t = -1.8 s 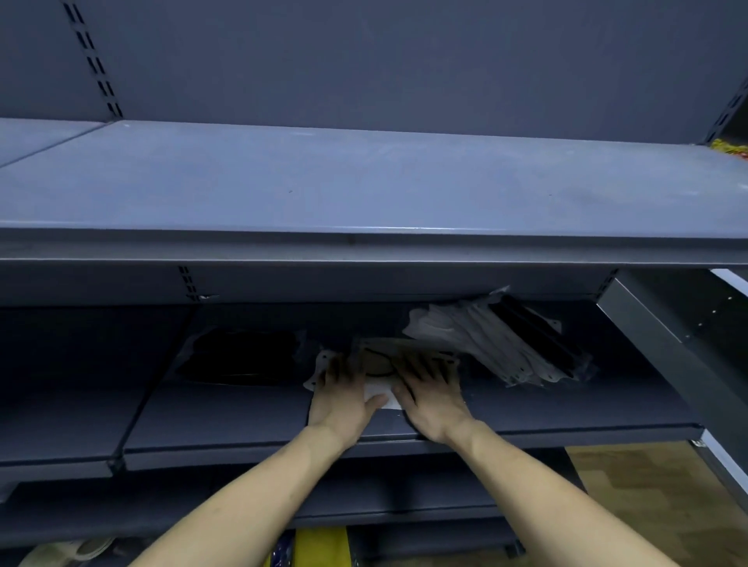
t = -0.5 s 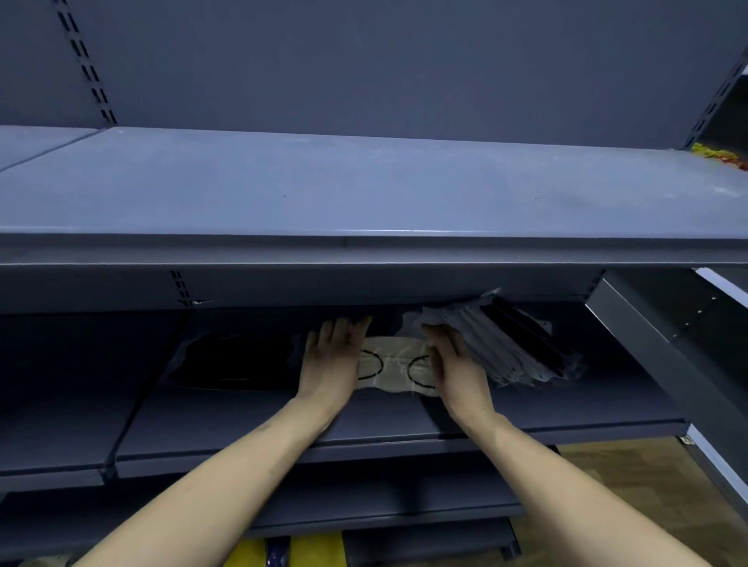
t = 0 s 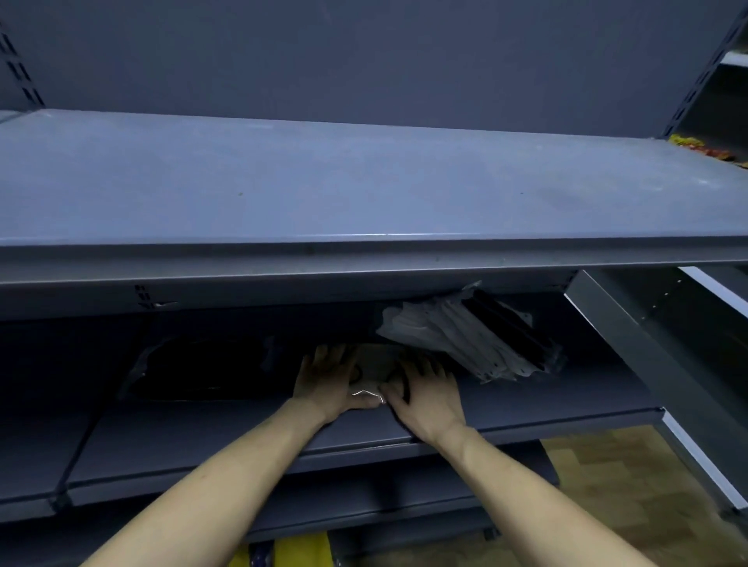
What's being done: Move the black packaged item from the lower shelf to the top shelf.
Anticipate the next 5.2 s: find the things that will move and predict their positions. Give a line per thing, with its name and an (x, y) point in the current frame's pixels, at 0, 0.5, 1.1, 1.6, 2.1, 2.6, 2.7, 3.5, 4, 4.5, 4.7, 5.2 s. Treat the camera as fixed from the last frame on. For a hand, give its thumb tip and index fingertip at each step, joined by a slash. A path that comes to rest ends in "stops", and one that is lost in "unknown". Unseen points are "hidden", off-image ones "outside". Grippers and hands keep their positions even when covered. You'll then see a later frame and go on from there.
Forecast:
stack of black packaged masks: (203, 367) (203, 367) (203, 367) (203, 367) (203, 367) (203, 367) (203, 367) (222, 369) (208, 367) stops
stack of white packaged masks: (372, 372) (357, 395) (363, 400) stops
black packaged mask: hidden hidden hidden (439, 368) (417, 358) (360, 356) (340, 358) (227, 366) hidden hidden hidden hidden
left hand: (382, 399)/(356, 348) (366, 418)/(350, 358) (399, 417)/(388, 369) (434, 391)/(413, 361) (377, 353)/(382, 338) (308, 355)/(310, 322) (288, 352)/(284, 320) (207, 384)/(210, 348) (337, 367)/(324, 336) (454, 382)/(446, 349) (456, 385)/(448, 352) (426, 374)/(441, 326)
right hand: (386, 383)/(400, 359) (360, 391)/(371, 355) (427, 369)/(441, 341) (459, 376)/(443, 365) (434, 366)/(440, 347) (375, 398)/(385, 333) (379, 390)/(367, 335) (276, 383)/(282, 350) (390, 368)/(399, 336) (488, 362)/(514, 328) (495, 365)/(515, 334) (458, 378)/(450, 363)

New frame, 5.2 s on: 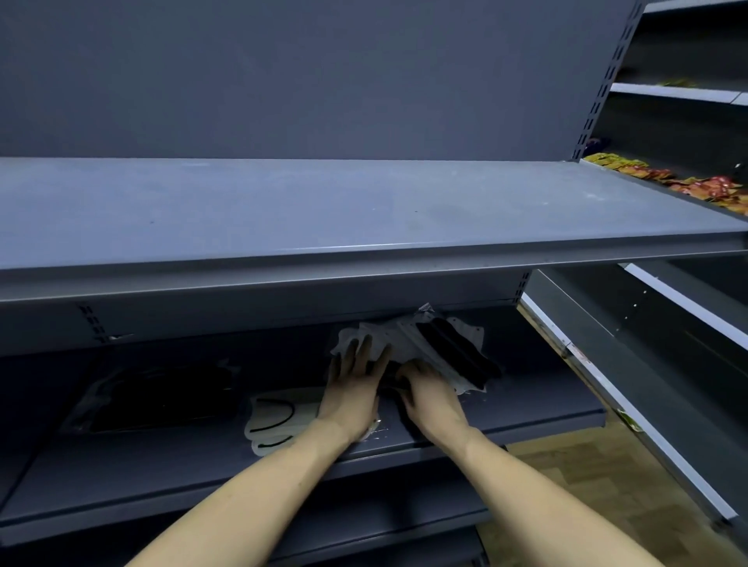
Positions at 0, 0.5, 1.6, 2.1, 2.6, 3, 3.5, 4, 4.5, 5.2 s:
stack of black packaged masks: (161, 396) (161, 396) (161, 396) (161, 396) (161, 396) (161, 396) (161, 396) (170, 400) (174, 405) (144, 456)
black packaged mask: (393, 376) (346, 385) (351, 389) (365, 381) (350, 375) (316, 378) (219, 383) hidden hidden hidden
black packaged mask: (458, 352) (456, 350) (372, 380) (368, 378) (352, 373) (319, 376) (226, 380) hidden hidden hidden
left hand: (373, 390)/(386, 342) (332, 407)/(352, 370) (342, 407)/(359, 367) (357, 390)/(352, 374) (313, 417)/(322, 396) (272, 420)/(297, 384) (173, 417)/(193, 367) (142, 436)/(131, 376) (139, 440)/(146, 385) (102, 527)/(121, 421)
right hand: (405, 392)/(398, 378) (425, 379)/(457, 346) (394, 410)/(357, 390) (387, 397)/(391, 400) (370, 408)/(375, 379) (375, 401)/(343, 370) (256, 391)/(250, 353) (166, 429)/(194, 375) (157, 446)/(190, 362) (119, 479)/(160, 407)

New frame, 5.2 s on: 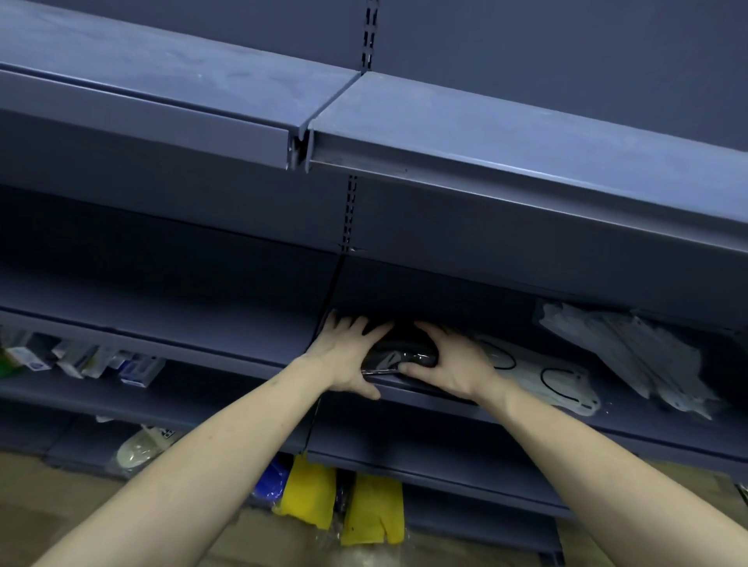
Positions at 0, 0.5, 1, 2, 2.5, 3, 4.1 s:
stack of black packaged masks: (395, 354) (386, 383) (295, 425) outside outside outside outside
left hand: (380, 397)/(391, 321) (342, 387)/(383, 347) (246, 423)/(273, 367) outside outside outside outside
right hand: (400, 366)/(415, 320) (415, 405)/(401, 352) (356, 442)/(322, 387) outside outside outside outside

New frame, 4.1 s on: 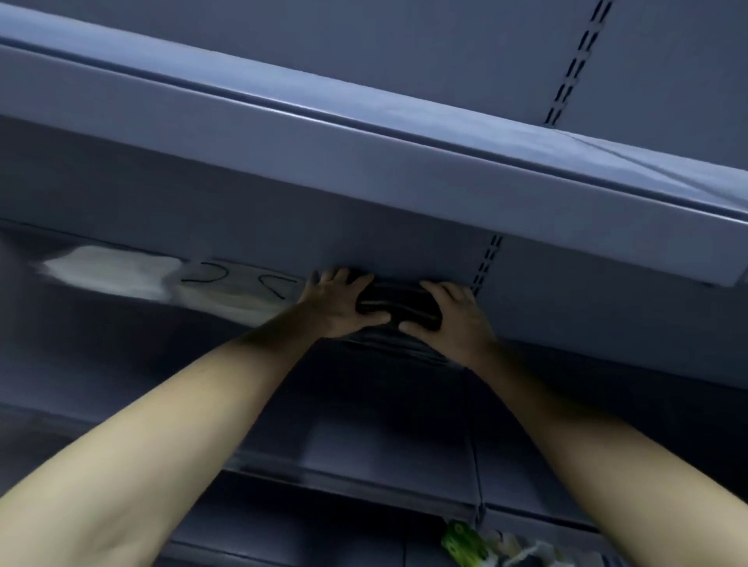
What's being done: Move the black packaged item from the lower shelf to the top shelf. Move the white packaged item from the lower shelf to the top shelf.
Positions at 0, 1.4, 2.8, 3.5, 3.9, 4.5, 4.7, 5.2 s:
stack of black packaged masks: (395, 303) (399, 321) hidden hidden hidden hidden hidden hidden
left hand: (385, 313)/(370, 272) outside/(451, 553) unknown
right hand: (403, 324)/(423, 284) outside/(522, 564) unknown

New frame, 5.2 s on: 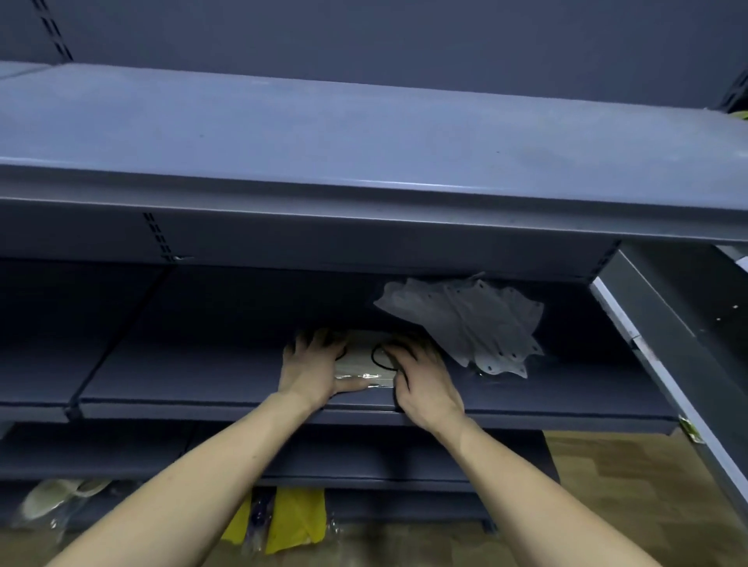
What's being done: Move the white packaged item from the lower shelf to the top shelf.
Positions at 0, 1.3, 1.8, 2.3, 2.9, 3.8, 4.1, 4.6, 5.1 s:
stack of white packaged masks: (362, 360) (355, 362) (346, 360) (278, 356) (253, 352) (253, 352) (253, 352) (284, 350) (287, 348)
white packaged mask: hidden hidden hidden (430, 337) (370, 350) (363, 360) (318, 347) (291, 347) hidden
left hand: (368, 381)/(349, 332) (380, 366)/(379, 341) (415, 375)/(424, 358) (338, 369)/(352, 359) (339, 329)/(348, 304) (338, 346)/(362, 320) (280, 347)/(303, 322) (300, 362)/(269, 330) (333, 358)/(329, 331)
right hand: (400, 371)/(385, 348) (451, 350)/(462, 338) (456, 357)/(451, 341) (448, 355)/(436, 339) (402, 327)/(407, 309) (386, 354)/(396, 353) (332, 364)/(344, 333) (292, 372)/(316, 326) (352, 354)/(362, 321)

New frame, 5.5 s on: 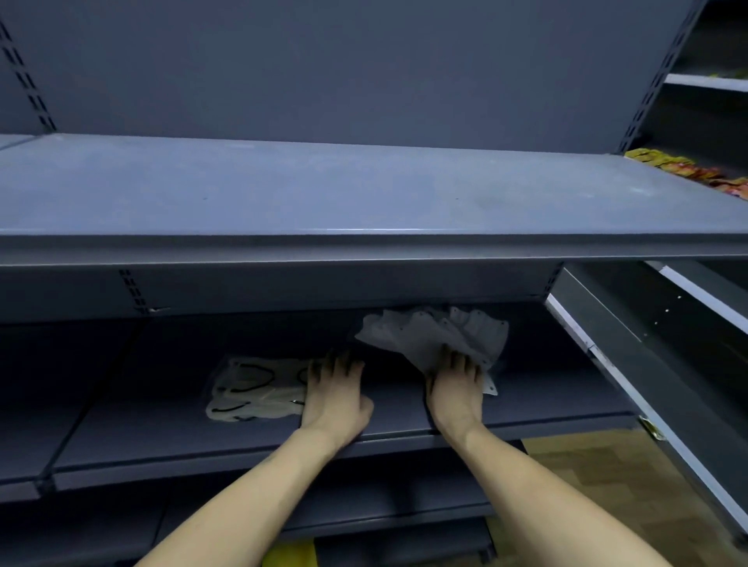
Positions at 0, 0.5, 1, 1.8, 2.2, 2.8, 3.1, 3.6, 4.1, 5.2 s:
stack of white packaged masks: (271, 389) (271, 389) (271, 389) (284, 386) (278, 391) (276, 413) (270, 432) (263, 462) outside outside
white packaged mask: hidden (387, 373) (328, 374) (286, 374) hidden hidden hidden hidden hidden hidden
left hand: (362, 395)/(360, 358) (359, 387)/(365, 347) (302, 351)/(305, 341) (262, 385)/(271, 375) (278, 426)/(259, 371) (267, 461)/(270, 387) (258, 469)/(270, 392) (198, 507)/(226, 471) outside unknown
right hand: (430, 382)/(449, 358) (432, 377)/(418, 362) (341, 397)/(351, 359) (313, 390)/(314, 357) (280, 421)/(296, 364) (276, 451)/(293, 367) (268, 462)/(284, 387) (275, 485)/(285, 430) outside/(148, 549) outside

